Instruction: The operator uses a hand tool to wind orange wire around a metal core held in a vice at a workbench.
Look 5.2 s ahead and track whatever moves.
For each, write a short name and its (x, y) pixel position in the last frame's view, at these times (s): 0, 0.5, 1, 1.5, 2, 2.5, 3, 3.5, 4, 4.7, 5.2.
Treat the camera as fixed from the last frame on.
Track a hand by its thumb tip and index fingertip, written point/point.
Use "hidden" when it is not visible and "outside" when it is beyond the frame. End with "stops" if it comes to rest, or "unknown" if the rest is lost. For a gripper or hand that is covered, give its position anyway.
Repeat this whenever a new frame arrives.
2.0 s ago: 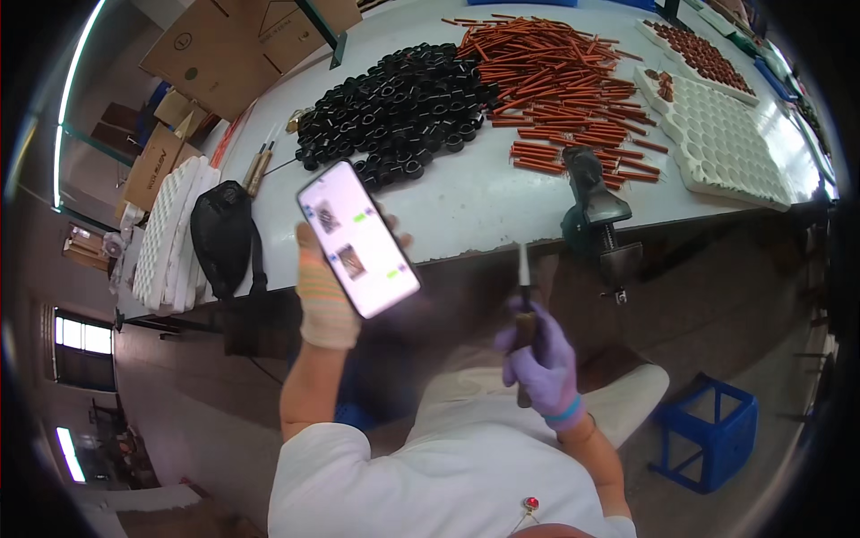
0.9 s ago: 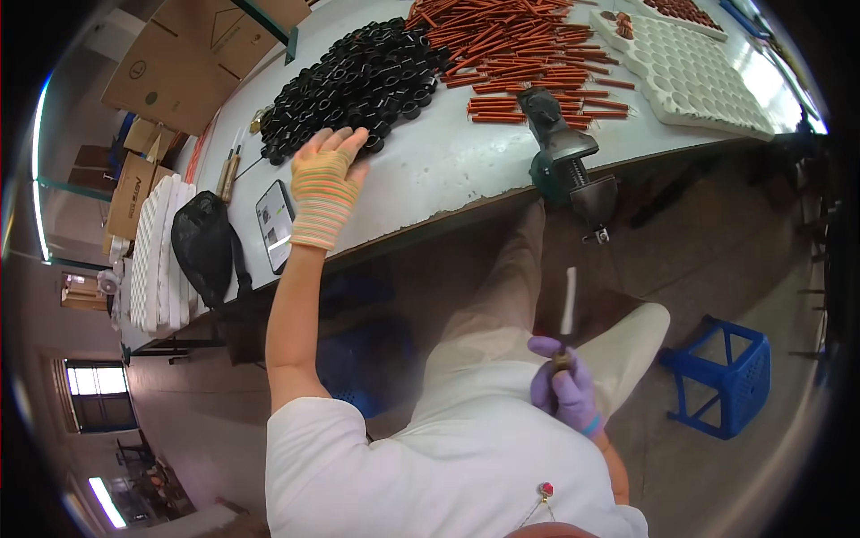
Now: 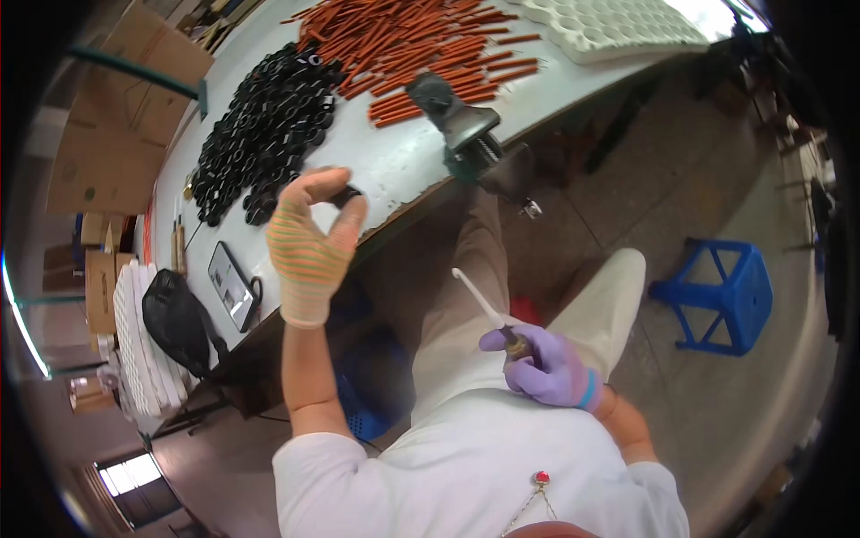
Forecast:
hook tool with wooden handle: (509, 338) (561, 281) (551, 250) (537, 254) (565, 242) (534, 254) (532, 286) (521, 224) (530, 192) (585, 385) (550, 256)
black ring core: (344, 196) (490, 148) stops
orange coiled wire: hidden hidden hidden hidden hidden hidden (387, 45) (435, 70) (471, 99) (555, 320) (466, 198)
metal vice handle: (531, 208) (554, 190) (527, 209) (519, 211) (530, 207) stops
left hand: (368, 203)/(351, 177) (473, 175)/(481, 133) (479, 177)/(483, 140) (483, 178)/(468, 100) (361, 94)/(362, 69) (374, 85)/(387, 62) (367, 63)/(374, 47) (415, 112)/(431, 104) (449, 127)/(469, 123) (517, 177)/(475, 145) (456, 129)/(458, 103)
right hand: (514, 368)/(494, 343) (550, 301)/(538, 303) (555, 278)/(558, 277) (541, 279)/(529, 286) (547, 251)/(526, 272) (535, 270)/(512, 291) (531, 304)/(507, 322) (530, 243)/(505, 248) (547, 225)/(551, 189) (579, 410)/(578, 401) (544, 284)/(539, 276)

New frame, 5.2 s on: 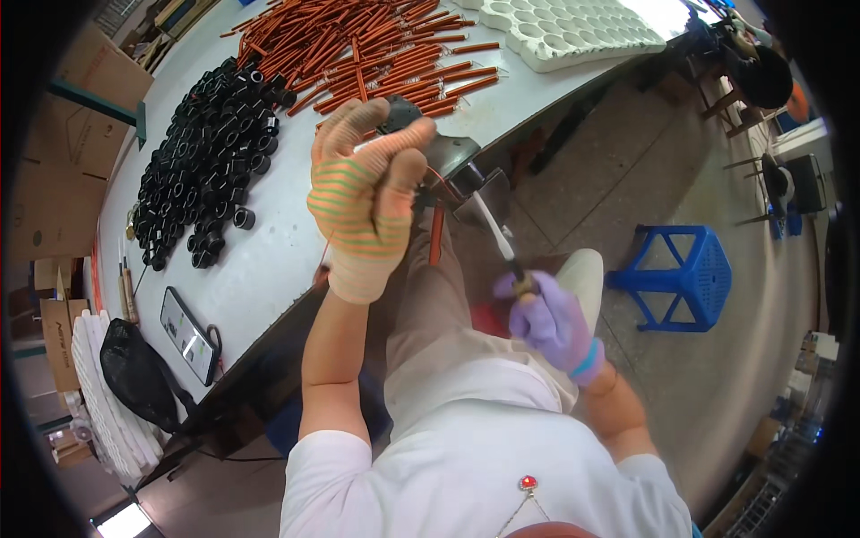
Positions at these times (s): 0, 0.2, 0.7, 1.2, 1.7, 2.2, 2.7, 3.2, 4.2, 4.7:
hook tool with wooden handle: (519, 274) (524, 229) (593, 365) (517, 239) (541, 310) (570, 381) (555, 337) (521, 286) (501, 271) (501, 279)
orange coiled wire: (435, 231) (437, 230) (521, 329) (432, 221) (448, 239) (501, 340) (478, 227) (440, 204) (434, 194) (436, 190)
left hand: (421, 154)/(422, 125) (428, 117)/(426, 79) (490, 227)/(508, 194) (430, 122)/(367, 50) (442, 188)/(455, 148) (464, 247)/(505, 195) (467, 195)/(429, 81) (429, 133)/(390, 55) (427, 132)/(400, 49) (436, 123)/(430, 74)
right hand: (516, 304)/(509, 296) (540, 248)/(536, 227) (570, 382)/(560, 373) (524, 272)/(531, 252) (534, 334)/(535, 322) (564, 401)/(560, 396) (557, 360)/(547, 352) (527, 320)/(525, 308) (517, 302)/(504, 303) (515, 303)/(501, 312)

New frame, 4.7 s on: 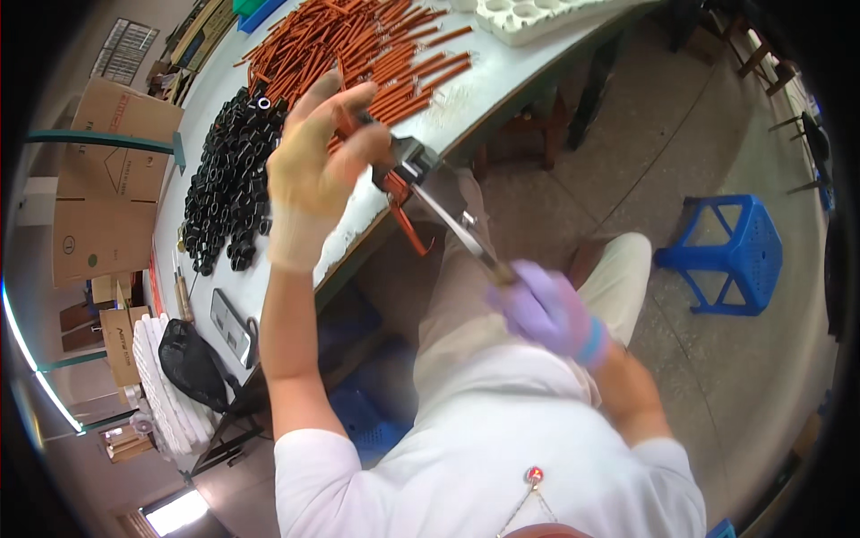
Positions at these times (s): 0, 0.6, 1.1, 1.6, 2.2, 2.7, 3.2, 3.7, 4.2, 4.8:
hook tool with wooden handle: (492, 265) (546, 338) (554, 340) (552, 343) (492, 314) (471, 291) (453, 278) (445, 269) (587, 255) (467, 284)
orange coiled wire: (396, 188) (396, 198) (506, 300) (461, 292) (446, 187) (396, 184) (395, 181) (400, 179) (385, 184) (387, 189)
left hand: (381, 129)/(372, 84) (421, 181)/(434, 122) (399, 196)/(434, 131) (422, 204)/(448, 161) (413, 158)/(449, 127) (408, 142)/(428, 110) (401, 110)/(405, 80) (416, 96)/(438, 67) (421, 288)/(446, 257) (359, 146)/(359, 125)
right hand: (503, 289)/(496, 298) (549, 353)/(533, 364) (555, 353)/(542, 377) (550, 356)/(537, 381) (501, 324)/(492, 370) (482, 301)/(472, 361) (469, 281)/(455, 347) (469, 277)/(458, 344) (549, 289)/(528, 297) (487, 304)/(470, 343)

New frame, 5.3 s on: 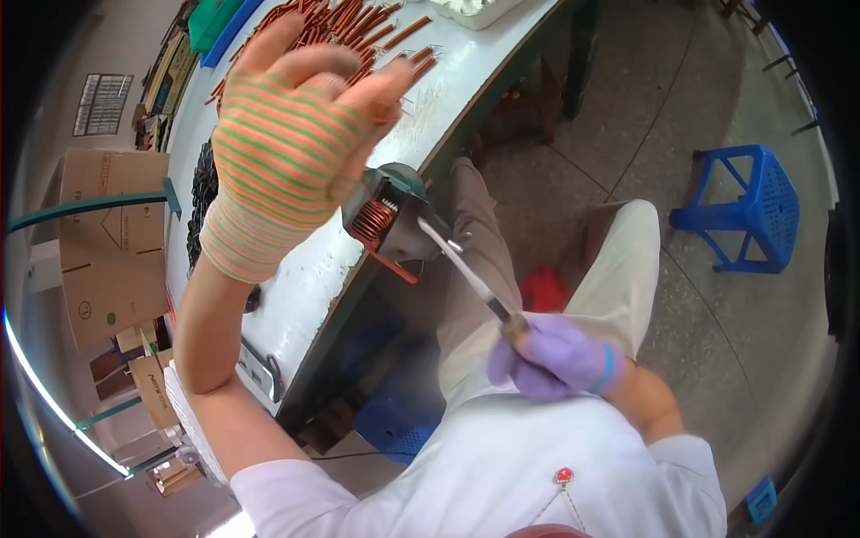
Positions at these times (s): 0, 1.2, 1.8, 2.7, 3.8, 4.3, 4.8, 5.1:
hook tool with wooden handle: (507, 320) (505, 337) (452, 288) (550, 361) (508, 317) (511, 319) (536, 333) (483, 264)
orange coiled wire: (372, 223) (407, 209) (370, 222) (478, 322) hidden hidden (374, 218) (390, 211)
left hand: (359, 120)/(399, 79) (390, 197)/(426, 159) (302, 149)/(303, 119) (370, 217)/(388, 202) (364, 202)/(347, 190) (375, 223)/(359, 211) (401, 238)/(388, 219) (356, 157)/(348, 147)
right hand: (509, 333)/(488, 377) (513, 358)/(499, 389) (471, 313)/(463, 355) (557, 375)/(543, 398) (513, 339)/(511, 359) (524, 340)/(510, 347) (534, 357)/(524, 357) (483, 291)/(494, 277)

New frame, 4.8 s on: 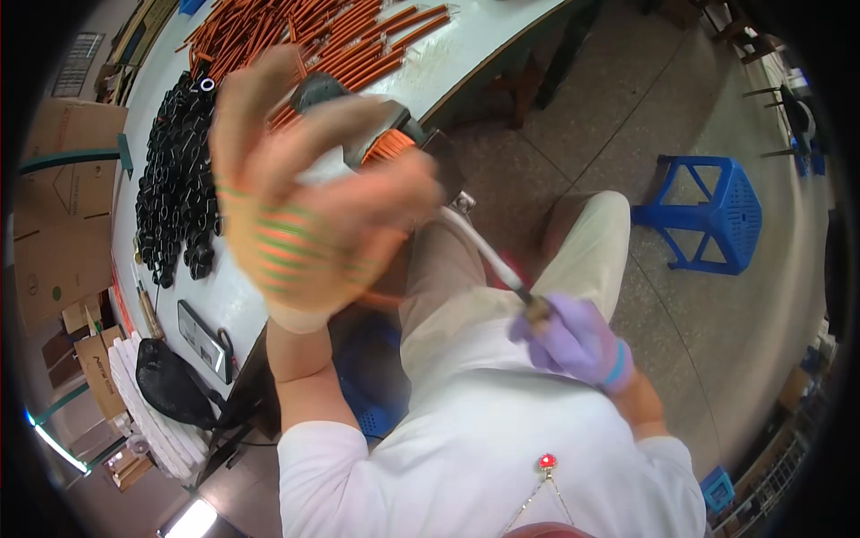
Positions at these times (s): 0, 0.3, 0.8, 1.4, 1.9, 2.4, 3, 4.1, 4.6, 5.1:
hook tool with wooden handle: (529, 301) (484, 223) (556, 268) (514, 269) (495, 239) (599, 322) (479, 215) (519, 249) (544, 320) (611, 225)
black ring core: (391, 149) (391, 149) (391, 149) (391, 149) (391, 149) (391, 149) (391, 149) (391, 149) (391, 149) (413, 135)
orange coiled wire: (388, 151) (390, 155) (391, 155) (376, 155) (393, 152) (395, 152) (397, 153) (394, 152) (402, 149) (418, 127)
left hand: (413, 179)/(411, 150) (361, 91)/(354, 80) (436, 242)/(425, 238) (397, 222)/(379, 216) (383, 107)/(375, 89) (432, 191)/(459, 164) (370, 86)/(355, 41) (360, 148)/(352, 95) (372, 243)/(381, 228) (423, 155)/(394, 133)
right hand: (528, 327)/(516, 327) (486, 251)/(493, 239) (541, 308)/(520, 313) (523, 302)/(508, 332) (507, 290)/(507, 273) (591, 328)/(581, 329) (496, 261)/(493, 247) (524, 292)/(535, 274) (549, 348)/(535, 341) (612, 255)/(579, 276)

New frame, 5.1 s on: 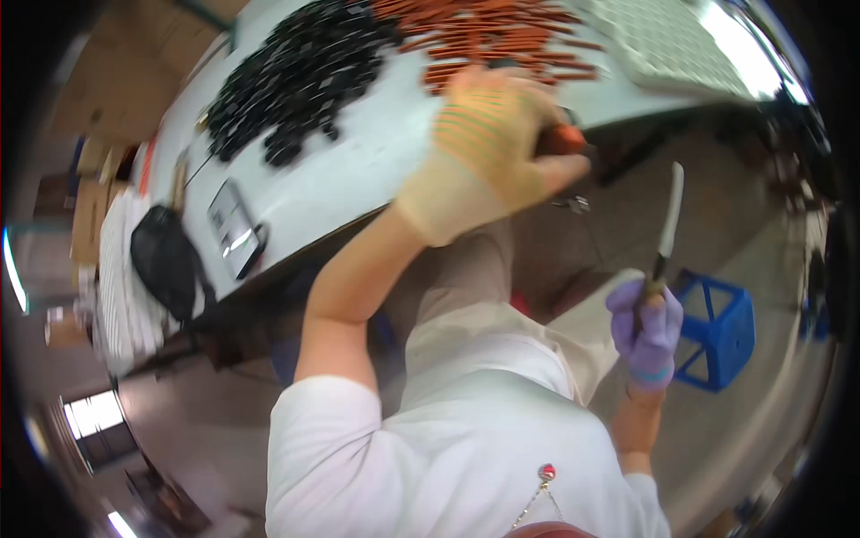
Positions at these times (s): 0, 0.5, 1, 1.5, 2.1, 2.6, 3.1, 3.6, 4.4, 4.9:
hook tool with wooden handle: (657, 276) (704, 299) (623, 271) (540, 288) (599, 246) (602, 235) (644, 265) (557, 289) (591, 391) (585, 310)
black ring core: (564, 141) (582, 146) (573, 272) (561, 139) (555, 141) (567, 140) (552, 141) (563, 140) stops
orange coiled wire: (568, 139) (586, 143) (579, 272) (554, 143) (542, 143) (553, 148) (513, 156) (550, 146) (547, 317) (325, 37)
metal vice handle: (572, 204) (572, 204) (572, 204) (572, 204) (529, 222) (574, 198) (598, 193) stops
left hand: (559, 160)/(553, 133) (595, 178)/(577, 154) (551, 293)/(568, 249) (532, 156)/(555, 123) (509, 164)/(538, 131) (520, 162)/(553, 119) (522, 166)/(528, 87) (517, 159)/(544, 129) (545, 226)/(594, 205) (385, 10)/(487, 31)
right hand: (652, 297)/(618, 310) (679, 329)/(674, 277) (575, 297)/(583, 254) (548, 304)/(542, 297) (580, 273)/(583, 278) (595, 254)/(600, 244) (614, 253)/(588, 245) (567, 293)/(521, 324) (591, 404)/(581, 404) (572, 319)/(549, 324)

